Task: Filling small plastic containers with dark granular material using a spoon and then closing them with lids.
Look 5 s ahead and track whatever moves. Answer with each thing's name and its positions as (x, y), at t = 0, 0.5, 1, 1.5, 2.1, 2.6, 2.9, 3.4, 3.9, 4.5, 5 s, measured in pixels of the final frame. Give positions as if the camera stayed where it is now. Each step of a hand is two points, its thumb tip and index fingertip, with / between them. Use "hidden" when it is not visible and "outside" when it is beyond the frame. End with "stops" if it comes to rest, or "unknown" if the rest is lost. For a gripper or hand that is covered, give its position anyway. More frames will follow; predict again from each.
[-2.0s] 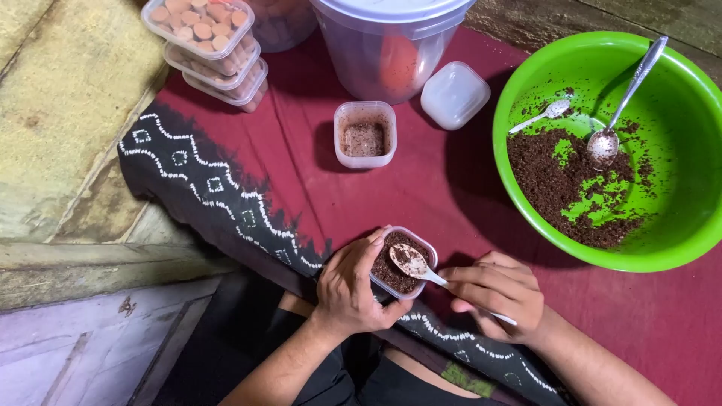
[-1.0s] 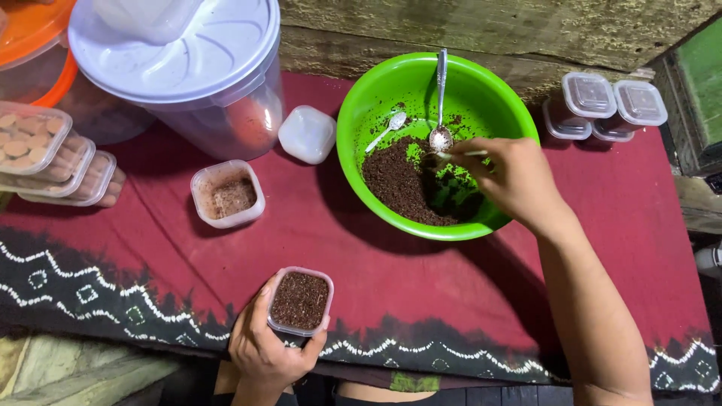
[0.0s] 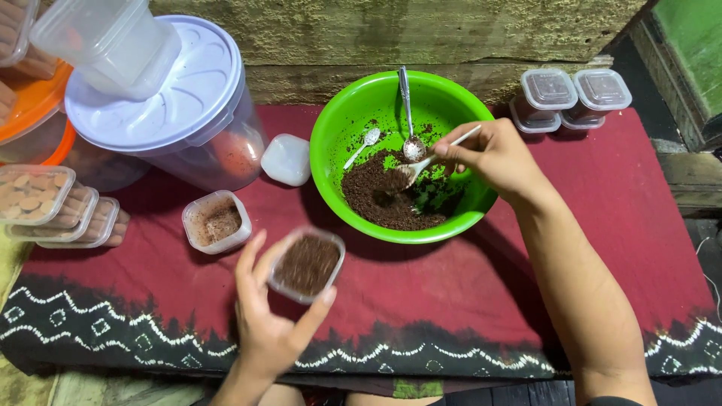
small clear square container of dark granules: (307, 265) (355, 178) (356, 172) (325, 265) (313, 295) (312, 287) (310, 286) (311, 286) (310, 286) (310, 287) (305, 291)
long white plastic spoon: (433, 157) (454, 127) (395, 170) (406, 220) (348, 276) (340, 281) (350, 289) (339, 295) (338, 299) (342, 298) (340, 276)
left hand: (329, 293)/(262, 233) (381, 202)/(321, 142) (380, 199)/(311, 130) (347, 293)/(278, 242) (341, 306)/(266, 281) (329, 304)/(285, 268) (329, 305)/(286, 263) (332, 307)/(279, 268) (324, 311)/(279, 264) (322, 315)/(277, 264) (315, 317)/(277, 266)
right hand: (433, 150)/(435, 151) (470, 112)/(470, 112) (415, 176)/(397, 181) (439, 219)/(424, 234) (364, 279)/(356, 280) (350, 290)/(354, 286) (366, 300)/(361, 293) (347, 315)/(349, 298) (341, 315)/(343, 305) (351, 307)/(348, 306) (347, 264)/(343, 272)

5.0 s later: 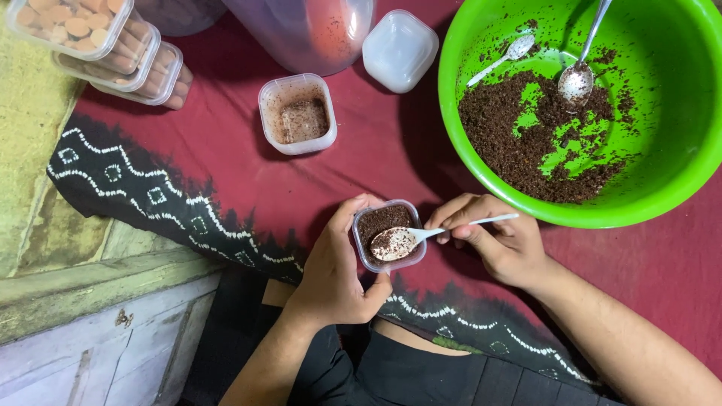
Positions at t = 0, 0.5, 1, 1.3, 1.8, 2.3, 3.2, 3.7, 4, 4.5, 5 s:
small clear square container of dark granules: (388, 235) (388, 237) (388, 238) (390, 237) (392, 238) (391, 239) (370, 244) (274, 209) (267, 207) (258, 213) (257, 210)
long white plastic spoon: (435, 231) (442, 240) (465, 236) (634, 153) (604, 122) (599, 165) (531, 169) stops
clear square plastic lid: (399, 51) (399, 51) (399, 51) (399, 51) (399, 51) (399, 51) (399, 51) (399, 51) (399, 51) (387, 58) (377, 61)
left hand: (389, 263)/(366, 197) (382, 269)/(366, 195) (399, 265)/(361, 191) (405, 264)/(363, 193) (404, 262)/(362, 191) (404, 265)/(363, 193) (393, 267)/(343, 200) (297, 237)/(246, 163) (285, 239)/(237, 160) (279, 244)/(226, 166) (279, 241)/(226, 162)
right hand: (455, 223)/(443, 229) (454, 241)/(445, 242) (483, 254)/(475, 244) (659, 166)/(688, 169) (658, 125)/(623, 124) (605, 176)/(601, 163) (450, 259)/(449, 237) (363, 150)/(378, 89) (397, 70)/(392, 61) (393, 84)/(395, 82) (390, 89)/(388, 87)

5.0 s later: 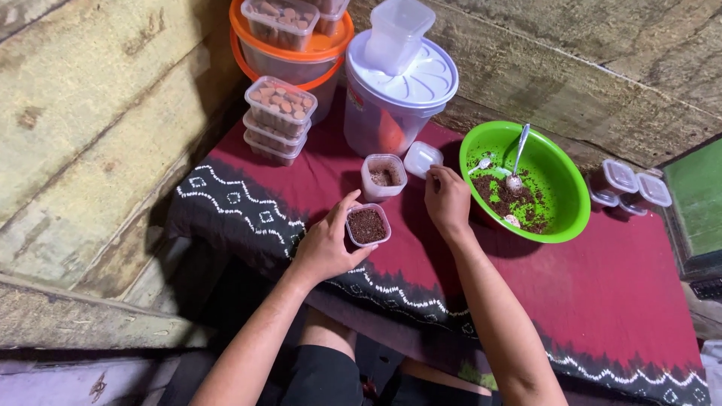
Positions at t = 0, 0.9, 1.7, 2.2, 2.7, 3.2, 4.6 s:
small clear square container of dark granules: (367, 226) (367, 226) (368, 228) (369, 225) (368, 226) (372, 232) (376, 238)
clear square plastic lid: (423, 159) (426, 158) (442, 161) (425, 266) (420, 263) (431, 240) (378, 235)
left hand: (372, 251)/(359, 192) (372, 251)/(357, 193) (371, 252)/(357, 195) (375, 250)/(361, 193) (374, 249)/(360, 194) (375, 257)/(360, 194) (375, 261)/(370, 212)
right hand: (429, 174)/(428, 173) (426, 180)/(425, 172) (462, 172)/(459, 164) (442, 254)/(442, 244) (417, 286)/(423, 256) (427, 266)/(431, 240) (384, 255)/(376, 238)

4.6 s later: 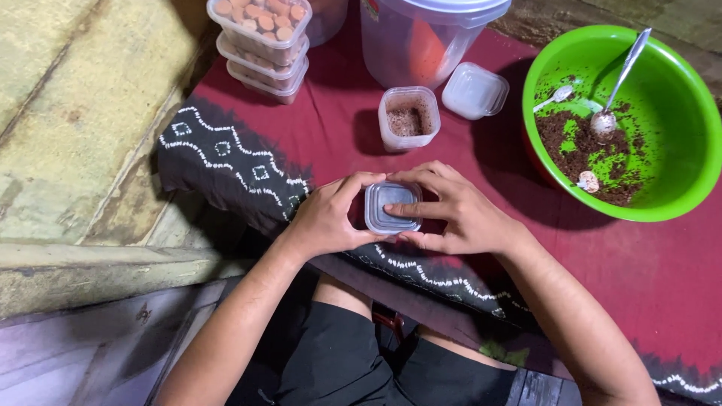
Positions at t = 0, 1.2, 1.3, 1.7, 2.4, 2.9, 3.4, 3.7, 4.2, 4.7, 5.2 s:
small clear square container of dark granules: (391, 210) (398, 221) (397, 219) (439, 199) (511, 155) (501, 168) (494, 174) (492, 171) (508, 166) (500, 165) (494, 171)
clear square plastic lid: (393, 208) (399, 220) (397, 218) (441, 197) (512, 153) (502, 167) (495, 173) (492, 170) (509, 165) (500, 164) (494, 170)
left hand: (390, 236)/(385, 174) (385, 248)/(381, 183) (382, 241)/(379, 183) (426, 228)/(400, 179) (500, 134)/(507, 146) (490, 131)/(493, 119) (487, 173)/(486, 156) (476, 152)/(487, 146) (519, 180)/(502, 129) (490, 149)/(504, 124) (478, 139)/(480, 128)
right hand: (399, 236)/(390, 212) (423, 248)/(409, 206) (423, 241)/(411, 207) (467, 223)/(456, 168) (546, 152)/(510, 139) (502, 200)/(517, 148) (521, 191)/(514, 186) (501, 192)/(512, 157) (489, 196)/(520, 151) (500, 194)/(514, 163) (490, 196)/(510, 169)

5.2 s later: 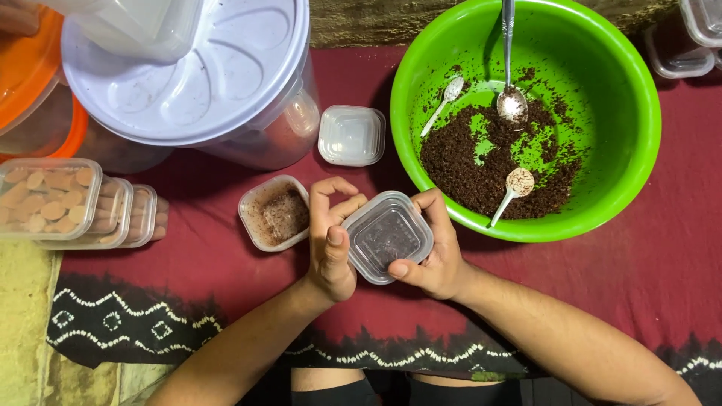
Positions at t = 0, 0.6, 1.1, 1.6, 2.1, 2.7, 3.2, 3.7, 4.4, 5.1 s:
small clear square container of dark granules: (386, 238) (389, 227) (387, 228) (382, 242) (383, 245) (398, 227) (386, 233) (377, 243) (377, 239) (382, 234)
clear square plastic lid: (386, 237) (389, 226) (387, 227) (382, 241) (383, 243) (398, 225) (386, 231) (377, 242) (377, 238) (382, 233)
left hand: (336, 233)/(355, 191) (376, 242)/(377, 197) (352, 230)/(372, 215) (331, 222)/(375, 214) (330, 222)/(374, 213) (383, 268)/(365, 188) (351, 251)/(365, 186) (328, 238)/(374, 196) (319, 230)/(360, 190) (328, 246)/(366, 191)
right hand: (394, 266)/(412, 213) (428, 244)/(414, 181) (433, 232)/(405, 194) (393, 277)/(401, 203) (408, 279)/(403, 209) (420, 262)/(427, 193) (401, 278)/(416, 199) (408, 268)/(399, 201) (401, 271)/(398, 184) (396, 279)/(405, 191)

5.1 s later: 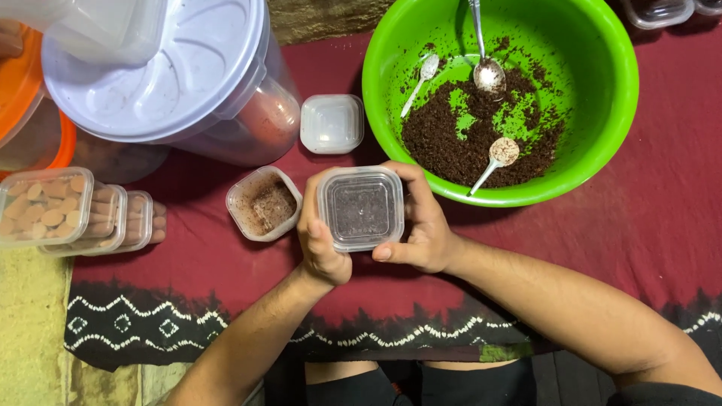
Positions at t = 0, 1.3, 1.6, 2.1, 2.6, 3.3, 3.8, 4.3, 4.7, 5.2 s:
small clear square container of dark granules: (361, 209) (362, 215) (356, 223) (405, 290) (636, 269) outside outside outside outside outside
clear square plastic lid: (361, 208) (362, 214) (357, 221) (405, 288) (641, 265) outside outside outside outside outside
left hand: (305, 222)/(343, 169) (310, 216)/(351, 178) (302, 219)/(350, 178) (366, 256)/(401, 235) (550, 290)/(554, 240) (567, 260)/(581, 232) (570, 253)/(584, 223) (567, 250)/(580, 221) (571, 252)/(583, 220) (575, 268)/(597, 261)
right hand: (379, 251)/(382, 165) (392, 196)/(369, 162) (396, 209)/(369, 169) (437, 363)/(449, 263) (610, 297)/(661, 266) (700, 79)/outside (684, 73)/outside (701, 62)/outside (692, 70)/outside outside

